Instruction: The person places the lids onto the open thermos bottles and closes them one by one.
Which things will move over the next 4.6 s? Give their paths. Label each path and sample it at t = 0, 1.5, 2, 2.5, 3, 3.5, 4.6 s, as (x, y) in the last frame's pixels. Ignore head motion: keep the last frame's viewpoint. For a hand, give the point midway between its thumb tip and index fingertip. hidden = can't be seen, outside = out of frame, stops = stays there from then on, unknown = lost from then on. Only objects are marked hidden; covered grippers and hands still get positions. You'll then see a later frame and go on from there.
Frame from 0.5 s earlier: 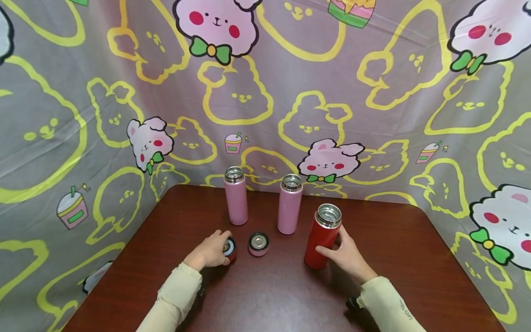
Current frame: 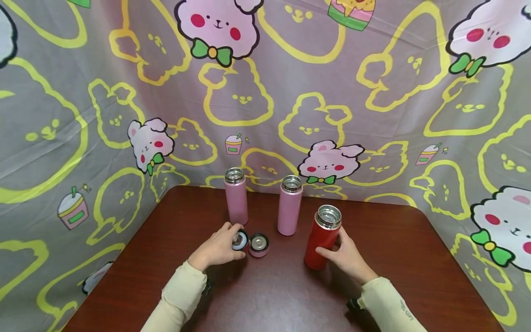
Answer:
red thermos lid: (239, 242) (274, 220) (278, 218) (280, 214) (283, 213) (283, 210) (298, 208)
left hand: (243, 242) (276, 219) (282, 216) (281, 212) (286, 212) (289, 208) (305, 207)

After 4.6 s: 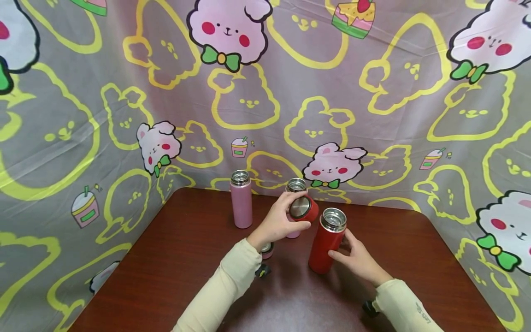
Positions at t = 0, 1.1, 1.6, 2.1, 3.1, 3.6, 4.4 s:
red thermos lid: (304, 209) (323, 211) (330, 211) (335, 213) stops
left hand: (310, 208) (325, 209) (331, 211) stops

